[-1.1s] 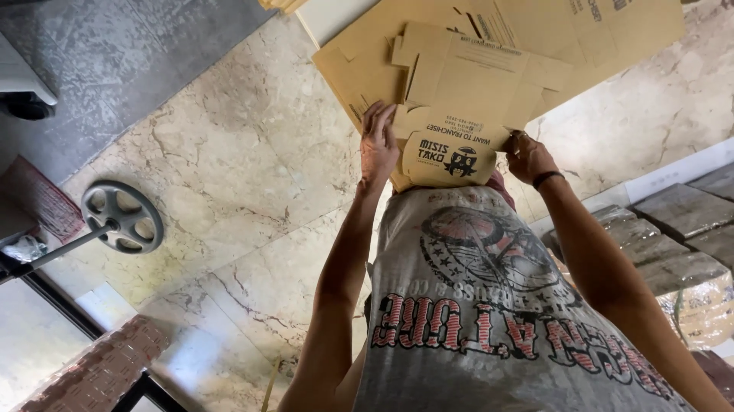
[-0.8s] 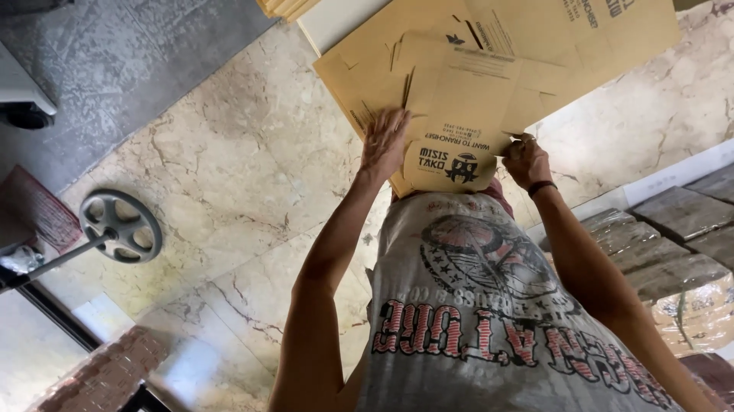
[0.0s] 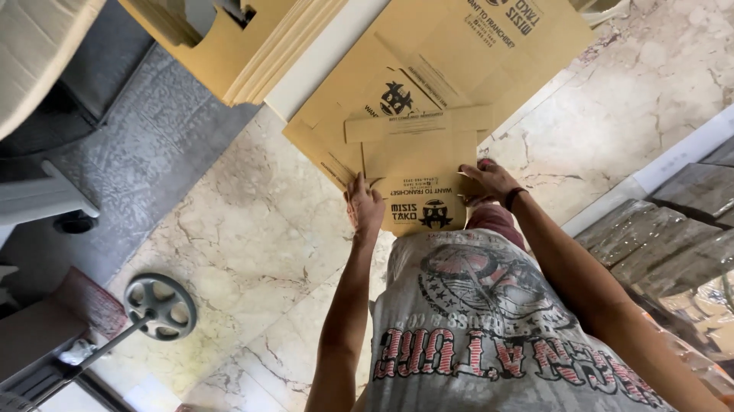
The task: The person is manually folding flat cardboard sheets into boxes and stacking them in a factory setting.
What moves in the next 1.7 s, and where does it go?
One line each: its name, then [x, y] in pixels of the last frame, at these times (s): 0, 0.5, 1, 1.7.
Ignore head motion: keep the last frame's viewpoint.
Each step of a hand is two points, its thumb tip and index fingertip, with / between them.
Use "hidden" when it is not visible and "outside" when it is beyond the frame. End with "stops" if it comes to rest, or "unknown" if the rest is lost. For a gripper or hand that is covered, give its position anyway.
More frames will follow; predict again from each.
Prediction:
die-cut printed cardboard box blank: [420, 167] [447, 172] [694, 3] outside
left hand: [374, 192]/[361, 172] [407, 189]/[385, 180] outside outside
right hand: [457, 168]/[470, 174] [497, 180]/[509, 189] outside outside

